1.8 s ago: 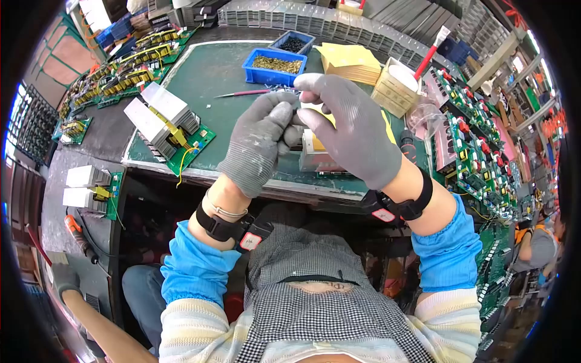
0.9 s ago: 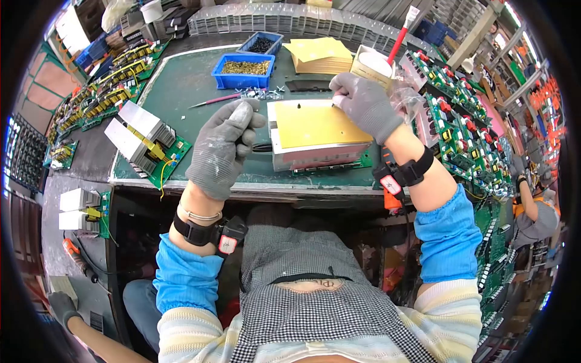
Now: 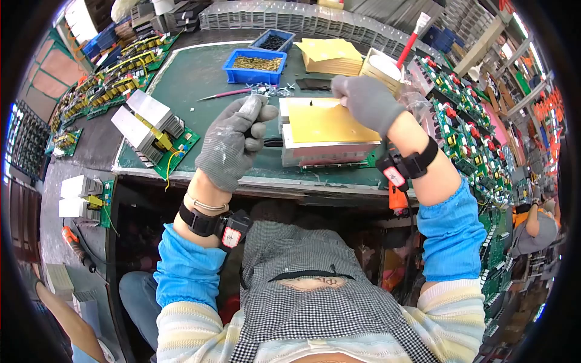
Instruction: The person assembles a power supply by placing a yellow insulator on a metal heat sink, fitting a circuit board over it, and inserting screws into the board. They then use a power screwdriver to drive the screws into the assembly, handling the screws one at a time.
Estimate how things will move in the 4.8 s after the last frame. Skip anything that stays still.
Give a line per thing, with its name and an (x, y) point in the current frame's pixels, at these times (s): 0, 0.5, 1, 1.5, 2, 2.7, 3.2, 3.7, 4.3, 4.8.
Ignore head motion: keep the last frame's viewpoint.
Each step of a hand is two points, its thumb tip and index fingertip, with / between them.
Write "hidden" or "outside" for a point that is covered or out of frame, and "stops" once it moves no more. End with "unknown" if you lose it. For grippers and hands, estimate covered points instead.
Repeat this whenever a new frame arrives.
metal heat sink assembly with yellow insulator: (329, 133) (329, 133) (329, 133) (329, 133) (329, 133) (329, 133) (329, 133) (329, 133) (329, 133) (316, 134)
small black screw: hidden (277, 92) (322, 122) (319, 124) hidden hidden (369, 126) (334, 126) (318, 130) (319, 133)
left hand: (249, 97)/(261, 101) (258, 89)/(272, 101) (233, 115)/(239, 102) (242, 121)/(252, 110) (254, 107)/(274, 118) (253, 41)/(261, 47) (264, 5)/(274, 15) (273, 218)/(229, 140) (284, 171)/(264, 88) (293, 165)/(271, 93)
right hand: (342, 99)/(340, 94) (286, 100)/(279, 84) (326, 115)/(323, 106) (324, 118)/(320, 108) (285, 103)/(279, 92) (366, 92)/(361, 81) (381, 120)/(379, 109) (345, 117)/(343, 108) (324, 121)/(321, 114) (325, 124)/(321, 115)

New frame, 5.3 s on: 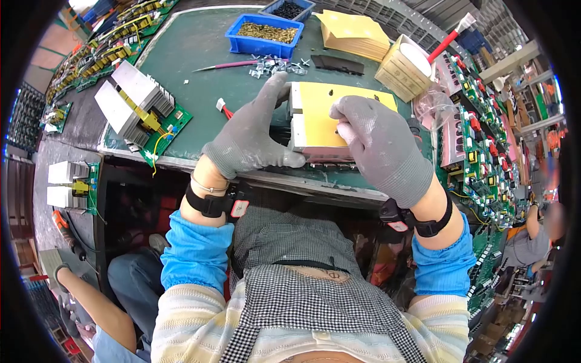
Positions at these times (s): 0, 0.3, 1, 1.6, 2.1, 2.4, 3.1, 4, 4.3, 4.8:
metal heat sink assembly with yellow insulator: (332, 127) (331, 128) (345, 128) stops
small black screw: hidden hidden (385, 130) (374, 134) stops
left hand: (302, 164)/(281, 75) (300, 161)/(282, 76) (304, 161)/(282, 79) (306, 162)/(286, 79) (305, 162)/(290, 81) stops
right hand: (347, 128)/(338, 112) (342, 129)/(334, 115) (393, 127)/(397, 119) (381, 126)/(389, 126) (405, 108)/(402, 97) (380, 98)/(372, 86) (369, 89)/(364, 77) (368, 88)/(360, 77) (368, 88)/(362, 79) (365, 91)/(356, 78)

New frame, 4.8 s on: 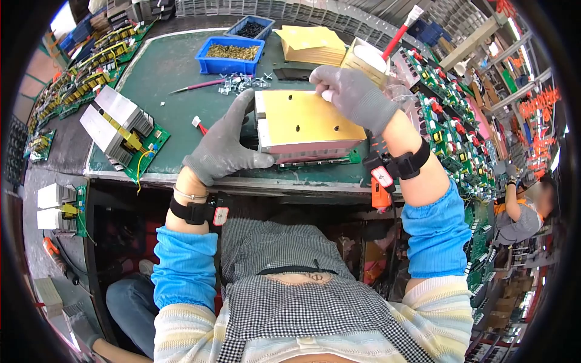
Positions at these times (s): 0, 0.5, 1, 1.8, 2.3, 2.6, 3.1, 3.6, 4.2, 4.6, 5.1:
metal heat sink assembly with yellow insulator: (310, 127) (301, 133) (301, 135) (306, 128) stops
green circuit board with red capacitors: hidden hidden hidden hidden hidden (462, 275) (462, 275) (462, 275) (465, 279) (459, 292) (479, 234)
left hand: (275, 162)/(257, 93) (273, 162)/(253, 93) (272, 162)/(252, 93) (274, 163)/(254, 94) (276, 168)/(250, 90) (253, 150)/(225, 84) (453, 229)/(446, 212) (459, 268)/(449, 274) (456, 263)/(448, 271) (459, 271)/(453, 275) (468, 214)/(466, 222)
right hand: (321, 92)/(312, 82) (300, 122)/(290, 110) (301, 124)/(292, 114) (308, 95)/(291, 78) (399, 173)/(397, 152) (411, 200)/(408, 190) (448, 257)/(437, 247) (443, 288)/(443, 279) (439, 289)/(432, 265) (429, 278)/(424, 267) (459, 248)/(453, 224)

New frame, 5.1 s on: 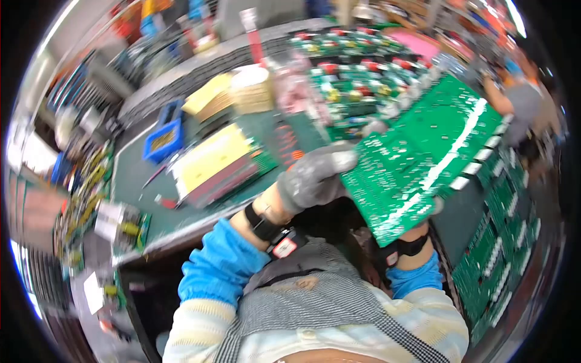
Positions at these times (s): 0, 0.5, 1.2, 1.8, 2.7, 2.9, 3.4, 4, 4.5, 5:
green circuit board with red capacitors: (422, 156) (270, 40) (199, 149) (202, 151) (207, 154) (206, 153) (213, 162) (204, 164) stops
red and black wires with white connector: (169, 202) (169, 202) (169, 202) (169, 202) (169, 202) (169, 202) (169, 202) (167, 190) (170, 182) (174, 165)
left hand: (350, 151)/(379, 156) (122, 170)/(132, 149) (195, 193)/(176, 141) (197, 196)/(179, 145) (198, 195)/(182, 153) (198, 193)/(180, 160) (198, 196)/(183, 165) (146, 189)/(153, 186) (159, 163)/(164, 169) (177, 169)/(175, 180)
right hand: (414, 186)/(399, 163) (278, 90)/(269, 47) (247, 141)/(211, 119) (247, 148)/(213, 121) (248, 167)/(217, 125) (229, 156)/(198, 111) (216, 179)/(187, 148) (217, 181)/(182, 155) (217, 181)/(187, 156) (216, 183)/(193, 161)

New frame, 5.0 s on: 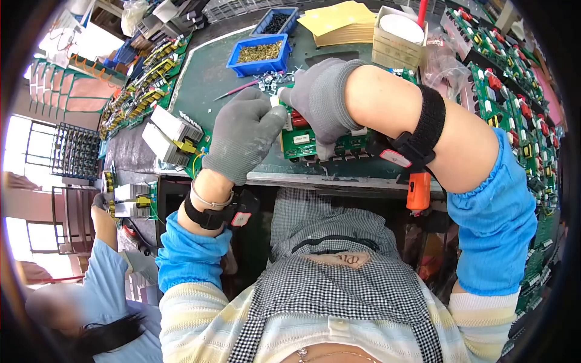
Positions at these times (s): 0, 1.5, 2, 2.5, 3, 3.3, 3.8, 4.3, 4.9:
green circuit board with red capacitors: (327, 132) (320, 129) (324, 123) (338, 121) (336, 119) (336, 114) (339, 118) (348, 109) (348, 109)
red and black wires with white connector: (275, 103) hidden hidden (268, 119) (282, 121) (281, 117) (274, 121) stops
left hand: (279, 113)/(269, 124) (284, 119)/(281, 112) (287, 124)/(288, 114) (254, 134)/(262, 113) (268, 137)/(268, 130) (267, 140)/(269, 117) (251, 115)/(255, 95) (276, 60)/(267, 56) (273, 56)/(274, 52)
right hand: (329, 154)/(302, 105) (330, 146)/(310, 100) (333, 151)/(312, 94) (331, 147)/(297, 84) (329, 148)/(298, 85) (327, 145)/(297, 83) (329, 142)/(294, 74) (435, 181)/(431, 162) (424, 152)/(415, 137)

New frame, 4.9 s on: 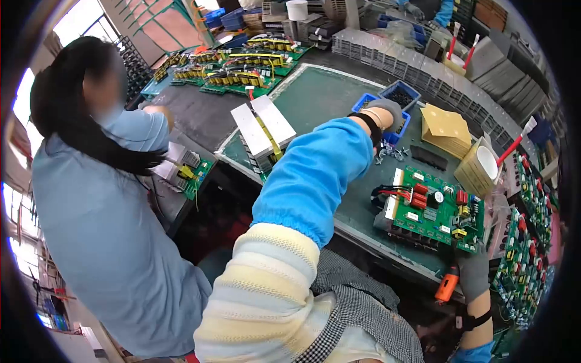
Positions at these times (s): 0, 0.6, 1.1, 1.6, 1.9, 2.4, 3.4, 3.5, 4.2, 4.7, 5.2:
orange and black power screwdriver: (449, 281) (510, 329) (551, 244) (544, 213) (535, 205) (532, 225) (542, 251) (541, 248) (534, 251) (513, 232) (507, 222)
flat black strip: (428, 158) (428, 158) (428, 158) (428, 158) (428, 158) (428, 158) (436, 162) (433, 162) (382, 139) (380, 180) (389, 184)
small brass screw: hidden hidden hidden (415, 155) (415, 171) (428, 184) (488, 207) (488, 207) (464, 208) (423, 198) (426, 200)
left hand: (389, 126)/(388, 121) (387, 83)/(391, 84) (397, 119)/(407, 123) (409, 147)/(417, 161) (417, 166)/(415, 170) (413, 166)/(422, 180) (427, 170)/(421, 153) (424, 169)/(418, 151) (392, 139)/(386, 149) (387, 167)/(389, 174) (395, 172)/(390, 176)
right hand: (460, 259)/(459, 246) (501, 330)/(524, 304) unknown

